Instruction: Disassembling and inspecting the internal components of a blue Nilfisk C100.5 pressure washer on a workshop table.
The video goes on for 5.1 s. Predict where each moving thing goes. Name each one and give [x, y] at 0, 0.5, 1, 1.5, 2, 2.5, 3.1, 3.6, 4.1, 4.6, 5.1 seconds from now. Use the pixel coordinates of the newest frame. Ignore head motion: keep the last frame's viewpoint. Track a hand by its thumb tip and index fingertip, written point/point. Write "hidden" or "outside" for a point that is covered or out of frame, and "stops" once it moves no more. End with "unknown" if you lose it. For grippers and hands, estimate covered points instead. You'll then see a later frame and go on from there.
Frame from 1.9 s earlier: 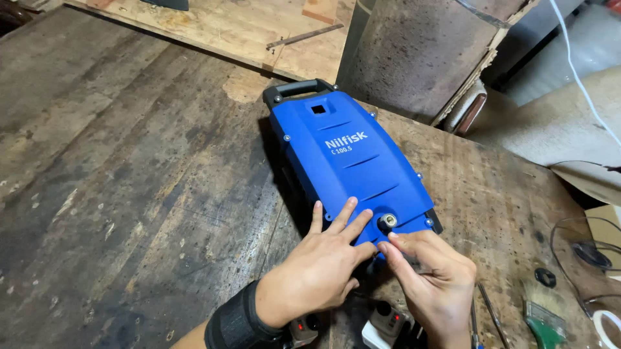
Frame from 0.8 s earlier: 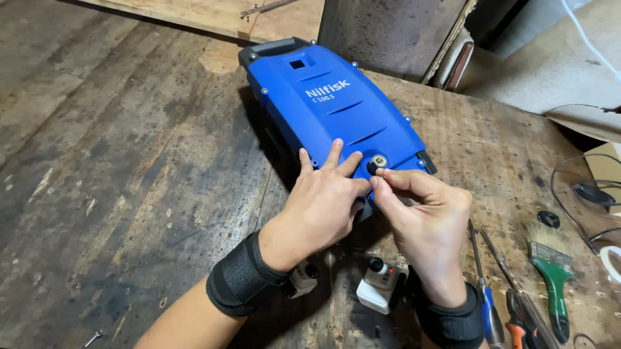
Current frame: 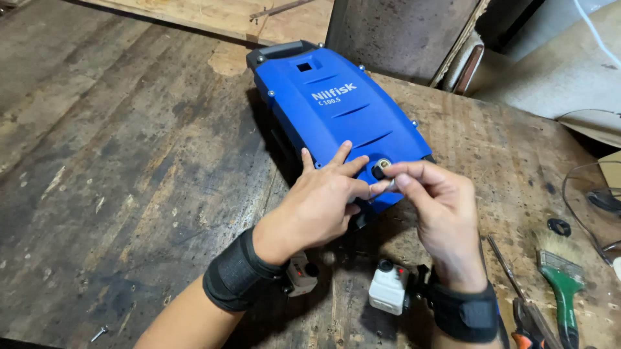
small silver hex key: [385, 187] [379, 183] [384, 183] [382, 190] [381, 180] [387, 170] [378, 174] [376, 195] [385, 190] [384, 192] [389, 181]
left hand: [350, 213]/[370, 199] [356, 216]/[369, 198] [344, 227]/[366, 194] [340, 232]/[372, 198] [345, 217]/[368, 190] [374, 200]/[380, 189] [374, 202]/[382, 191] [377, 204]/[380, 195] [379, 200]/[381, 199] stops
right hand: [398, 177]/[387, 169] [380, 186]/[381, 165] [388, 177]/[390, 164] [392, 180]/[395, 169] [389, 183]/[387, 171] [384, 182]/[389, 164] [384, 188]/[380, 175] [384, 206]/[381, 197] [392, 189]/[405, 182] [389, 198]/[401, 194] [406, 202]/[398, 186]

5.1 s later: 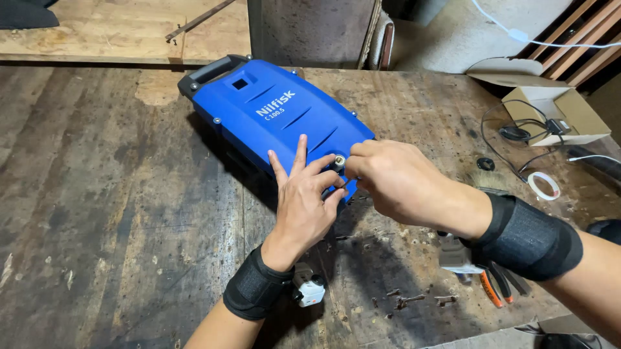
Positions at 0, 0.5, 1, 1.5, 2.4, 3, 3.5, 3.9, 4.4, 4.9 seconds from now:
small silver hex key: [343, 174] [346, 175] [349, 176] [344, 174] [344, 172] [374, 204] [393, 225] [399, 219] [394, 206] [362, 196]
left hand: [343, 193]/[342, 191] [344, 194]/[344, 190] [345, 192]/[343, 190] [342, 193]/[343, 187] [345, 195]/[344, 190] [339, 195]/[345, 184] [341, 196]/[342, 194] [342, 197]/[341, 194] [335, 214]/[343, 186] [330, 219]/[344, 187]
right hand: [362, 188]/[352, 177] [361, 192]/[344, 178] [352, 186]/[370, 181] [341, 179]/[370, 186] [353, 184]/[358, 183] [349, 197]/[340, 192] [395, 230]/[388, 221] [410, 233]/[417, 228] [404, 221]/[409, 215] [380, 210]/[384, 204]

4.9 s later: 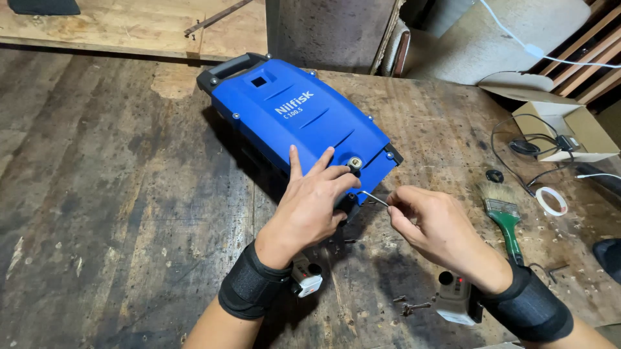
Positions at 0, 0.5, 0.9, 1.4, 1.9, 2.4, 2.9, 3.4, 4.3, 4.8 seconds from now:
small silver hex key: [374, 198] [371, 199] [370, 200] [374, 198] [382, 205] [387, 210] [387, 213] [385, 211] [381, 203] [379, 201]
left hand: [340, 219]/[356, 188] [334, 227]/[359, 189] [326, 226]/[357, 186] [324, 224]/[364, 184] [329, 218]/[367, 190] [338, 211]/[378, 194] [337, 207]/[376, 197] [332, 211]/[372, 197] [332, 209]/[367, 194] [329, 209]/[362, 191]

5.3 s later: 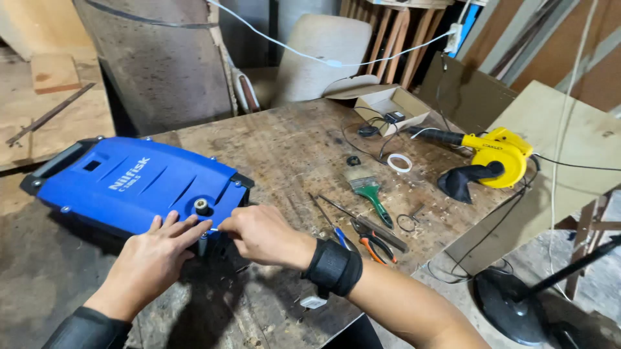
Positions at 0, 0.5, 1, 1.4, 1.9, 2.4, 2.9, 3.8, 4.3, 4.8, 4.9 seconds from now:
small silver hex key: [213, 231] [215, 231] [215, 225] [220, 217] [214, 213] [207, 212] [203, 219] [211, 227] stops
left hand: [190, 255]/[209, 216] [186, 253]/[208, 219] [187, 258]/[208, 220] [193, 253]/[208, 220] [195, 255]/[208, 222] [198, 253]/[207, 221] [199, 261]/[209, 222] [194, 241]/[205, 210] [195, 228]/[204, 213] [191, 243]/[191, 244] [196, 242]/[196, 242]
right hand: [230, 238]/[219, 230] [245, 237]/[222, 229] [227, 222]/[224, 215] [225, 213]/[223, 204] [217, 210]/[217, 201] [215, 213]/[203, 199] [218, 234]/[196, 210] [211, 237]/[220, 235] [212, 237]/[218, 234] [210, 234]/[211, 229] [212, 239]/[207, 221]

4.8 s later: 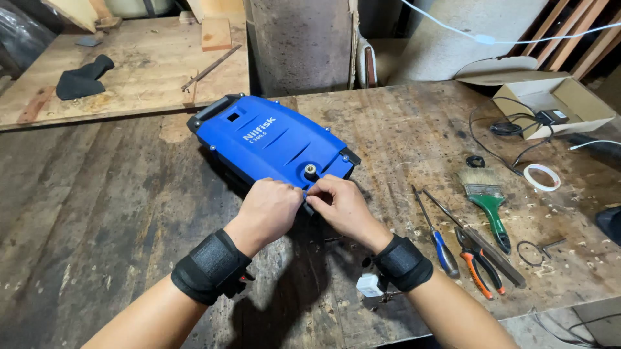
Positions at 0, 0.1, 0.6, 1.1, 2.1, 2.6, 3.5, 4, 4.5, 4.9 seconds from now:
small silver hex key: [306, 193] [310, 194] [305, 193] [307, 195] [319, 192] [327, 195] [324, 186] stops
left hand: [292, 203]/[292, 204] [297, 204]/[297, 203] [296, 206]/[290, 204] [309, 201]/[302, 203] [313, 209]/[295, 191] [295, 216]/[313, 181] [295, 222]/[307, 173] [303, 201]/[302, 186] [300, 198]/[302, 185] [304, 194]/[302, 184]
right hand: [310, 200]/[312, 195] [312, 205]/[310, 188] [305, 226]/[304, 184] [302, 225]/[305, 188] [332, 205]/[331, 200] [344, 192]/[344, 188] [341, 182]/[337, 180] stops

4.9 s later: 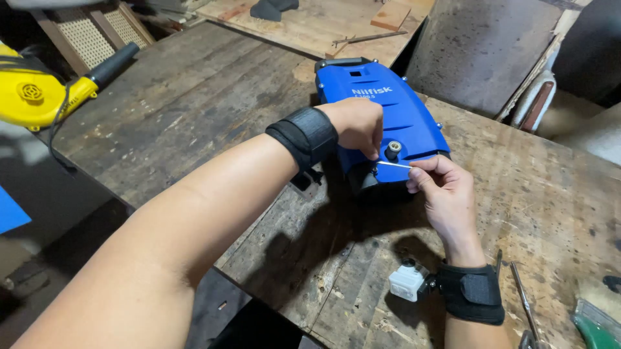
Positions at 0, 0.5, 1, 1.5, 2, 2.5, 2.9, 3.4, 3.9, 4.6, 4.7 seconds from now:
small silver hex key: [394, 165] [397, 166] [389, 167] [398, 168] [397, 167] [396, 164] [412, 166] [418, 165] hidden hidden hidden
left hand: [373, 159]/[377, 150] [381, 165]/[371, 149] [369, 165]/[371, 142] [380, 167]/[372, 144] [379, 168]/[376, 139] [387, 150]/[397, 147] [397, 163]/[411, 169] [402, 171]/[384, 164] [393, 160]/[383, 157] [384, 156]/[376, 154] [384, 156]/[385, 153]
right hand: [414, 170]/[410, 169] [411, 171]/[410, 171] [407, 180]/[406, 176] [411, 176]/[411, 171] [411, 174]/[411, 168] [414, 169]/[416, 164] [417, 170]/[416, 163] [419, 172]/[421, 160] [416, 184]/[419, 167] [410, 192]/[414, 174] [410, 192]/[414, 174]

